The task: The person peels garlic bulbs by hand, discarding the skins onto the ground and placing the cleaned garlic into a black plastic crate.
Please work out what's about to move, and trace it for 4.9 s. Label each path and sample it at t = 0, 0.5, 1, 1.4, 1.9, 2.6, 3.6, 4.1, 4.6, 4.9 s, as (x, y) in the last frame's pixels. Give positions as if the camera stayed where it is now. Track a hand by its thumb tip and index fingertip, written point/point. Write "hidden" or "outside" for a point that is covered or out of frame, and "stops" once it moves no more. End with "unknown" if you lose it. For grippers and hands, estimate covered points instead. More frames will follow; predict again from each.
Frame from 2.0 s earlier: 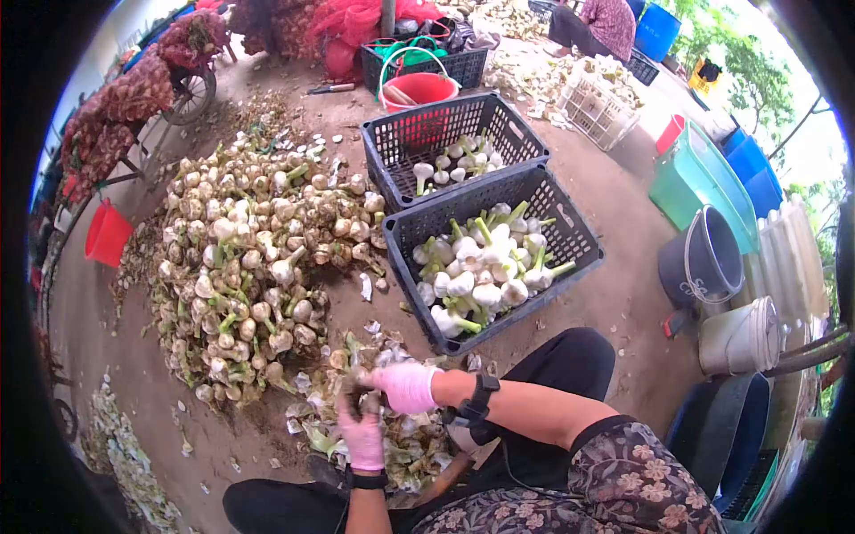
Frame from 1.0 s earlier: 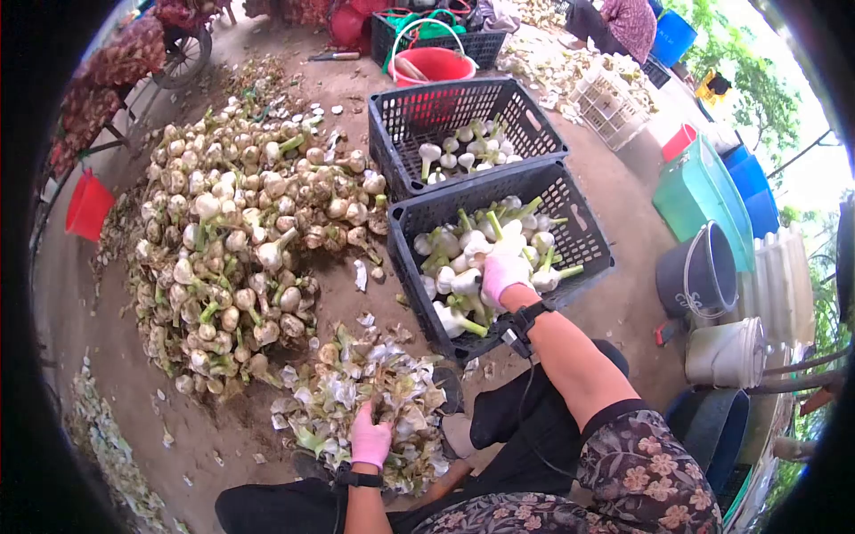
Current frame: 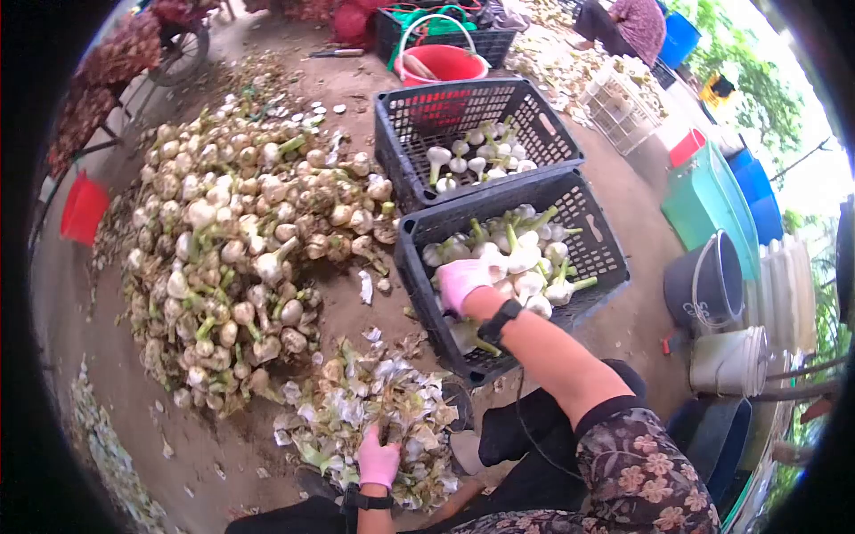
peeled white garlic bulb: hidden hidden hidden hidden hidden hidden (571, 251) (561, 240) (555, 157) hidden
left hand: (400, 442)/(384, 422) (401, 443)/(386, 421) (396, 456)/(381, 434) (389, 459)/(377, 441) (393, 456)/(379, 435) (392, 448)/(383, 438) (390, 462)/(378, 440) (387, 469)/(372, 448) stops
right hand: (452, 289)/(451, 284) (452, 297)/(451, 294) (450, 299)/(448, 295) (450, 300)/(451, 294) (549, 246)/(544, 238) (545, 234)/(549, 227) (556, 191)/(556, 183) (539, 267)/(536, 236) (563, 200)/(559, 184) (493, 299)/(483, 291)

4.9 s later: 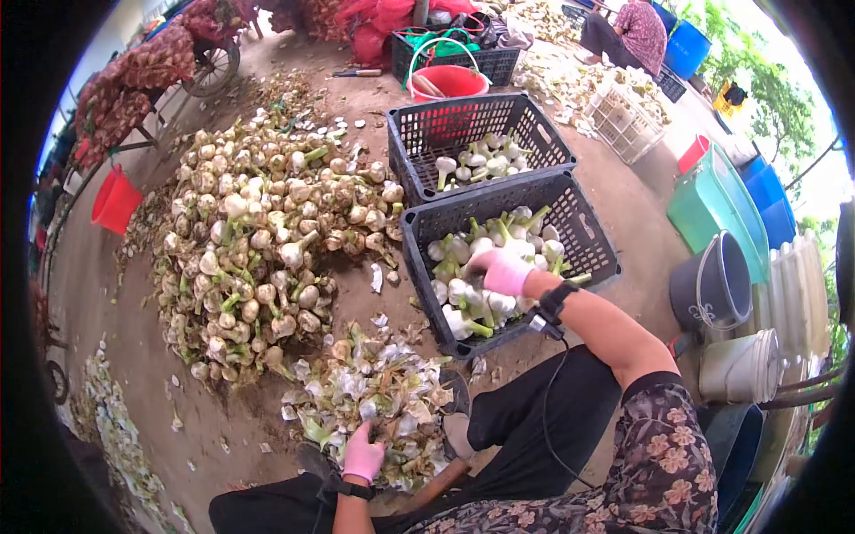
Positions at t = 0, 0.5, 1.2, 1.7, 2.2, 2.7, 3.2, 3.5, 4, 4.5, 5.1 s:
large garlic bulb with green stalk: (293, 252) (293, 252) (293, 252) (295, 306) (232, 406) (260, 420) (260, 419) (249, 425) (252, 437) (265, 460) (260, 453)
small knife: hidden hidden hidden hidden hidden hidden (290, 404) (291, 402) (288, 418) (291, 427) (295, 438)
left hand: (384, 442)/(371, 423) (375, 441)/(367, 423) (279, 436)/(274, 409) (254, 400)/(243, 376) (248, 424)/(216, 396) (268, 439)/(229, 408) (273, 445)/(237, 408) (216, 430)/(240, 411) (270, 452)/(256, 419) (288, 477)/(266, 430) (274, 457)/(268, 427)
right hand: (481, 281)/(472, 274) (465, 299)/(457, 296) (305, 287)/(299, 268) (298, 310)/(296, 288) (248, 408)/(229, 375) (259, 399)/(256, 384) (293, 410)/(259, 377) (284, 408)/(268, 381) (289, 419)/(264, 406) (342, 396)/(321, 377) (301, 440)/(281, 424)

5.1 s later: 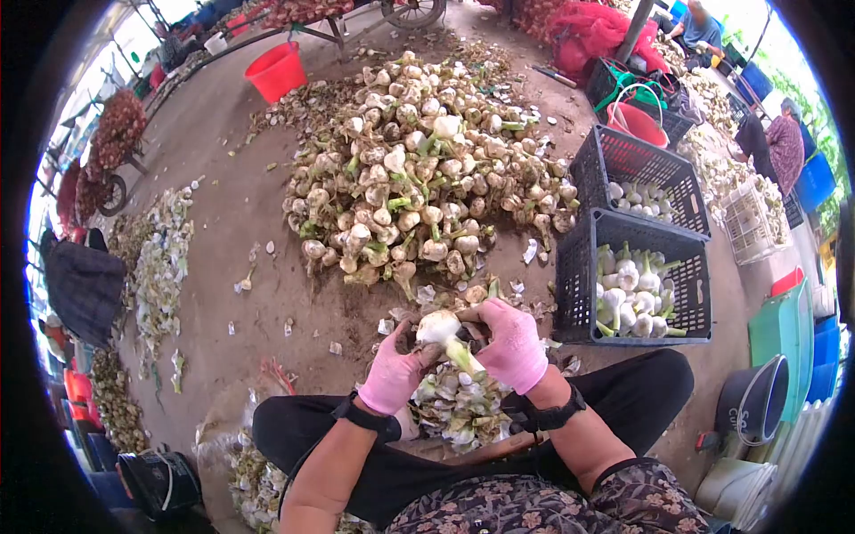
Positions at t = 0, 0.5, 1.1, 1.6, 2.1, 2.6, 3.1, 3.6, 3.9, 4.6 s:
large garlic bulb with green stalk: (440, 331) (439, 333) (446, 344) (457, 356) (441, 319) (438, 305) (434, 300) (614, 269) (652, 254) (652, 254)
small garlic bulb with green stalk: (474, 295) (474, 295) (474, 295) (474, 295) (474, 295) (474, 295) (474, 295) (474, 295) (474, 295) (436, 314)
small knife: (473, 334) (495, 335) (477, 341) (488, 336) hidden hidden hidden hidden hidden hidden
left hand: (436, 345)/(435, 316) (428, 342)/(435, 315) (432, 343)/(448, 324) (458, 370)/(457, 334) (458, 329)/(433, 308) (439, 314)/(425, 292) (433, 305)/(419, 290) (481, 337)/(477, 310) (462, 338)/(448, 314) (428, 333)/(420, 298)
right hand: (478, 338)/(467, 316) (486, 339)/(467, 312) (479, 332)/(478, 317) (487, 338)/(480, 325) (468, 354)/(464, 353) (470, 344)/(455, 346) (477, 373)/(462, 337) (605, 286)/(594, 276) (491, 297)/(491, 281) (448, 313)/(446, 299)

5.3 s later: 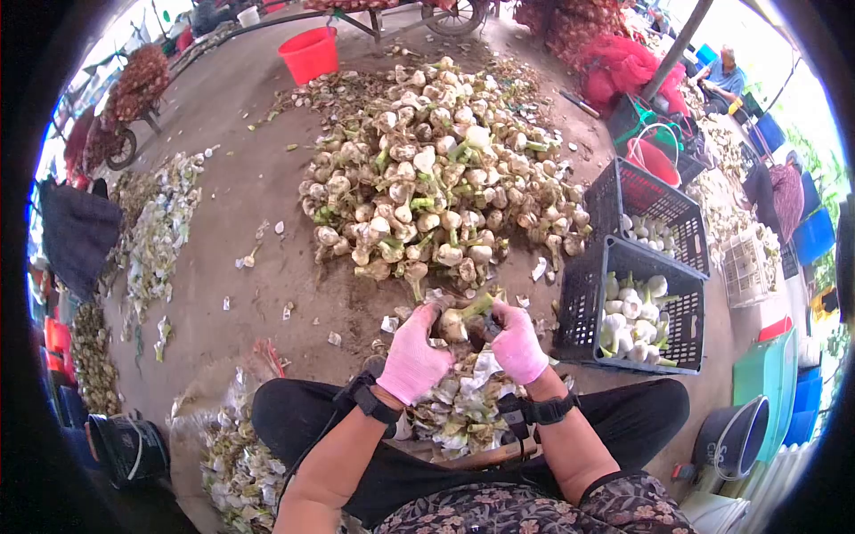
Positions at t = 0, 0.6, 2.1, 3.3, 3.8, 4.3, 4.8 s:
small garlic bulb with green stalk: (454, 324) (462, 318) (457, 330) (457, 358) (467, 349) (459, 364) (471, 349)
small knife: hidden hidden (483, 332) (484, 361) (514, 344) (488, 372) (511, 350)
left hand: (454, 349)/(446, 301) (440, 295)/(471, 306) (449, 328)/(461, 310) (468, 371)/(467, 344) (481, 365)/(476, 320) (482, 379)/(479, 340) (483, 368)/(481, 319)
right hand: (472, 322)/(469, 312) (494, 321)/(486, 314) (487, 321)/(486, 311) (499, 357)/(484, 346) (514, 346)/(496, 326) (500, 366)/(493, 355) (496, 348)/(492, 319)

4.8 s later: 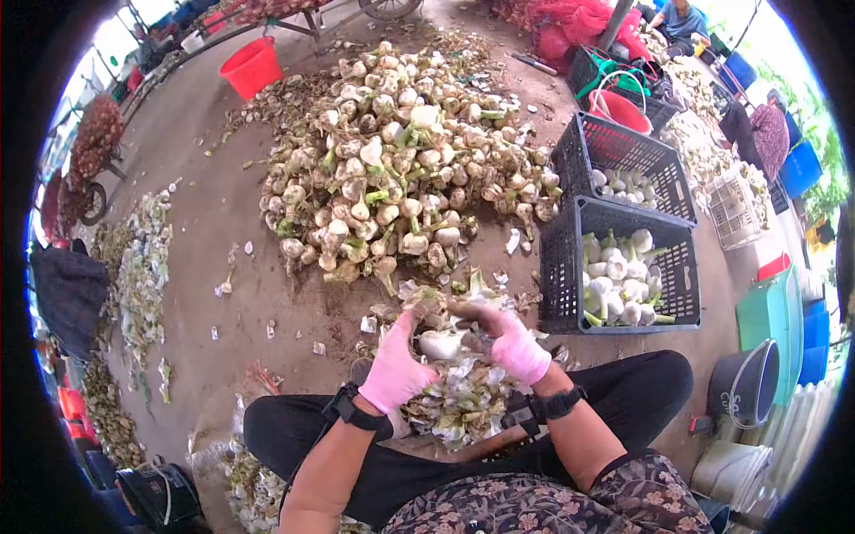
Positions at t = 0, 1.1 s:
left hand: (448, 367)/(438, 315) (396, 318)/(378, 285)
right hand: (461, 342)/(454, 311) (490, 264)/(481, 246)

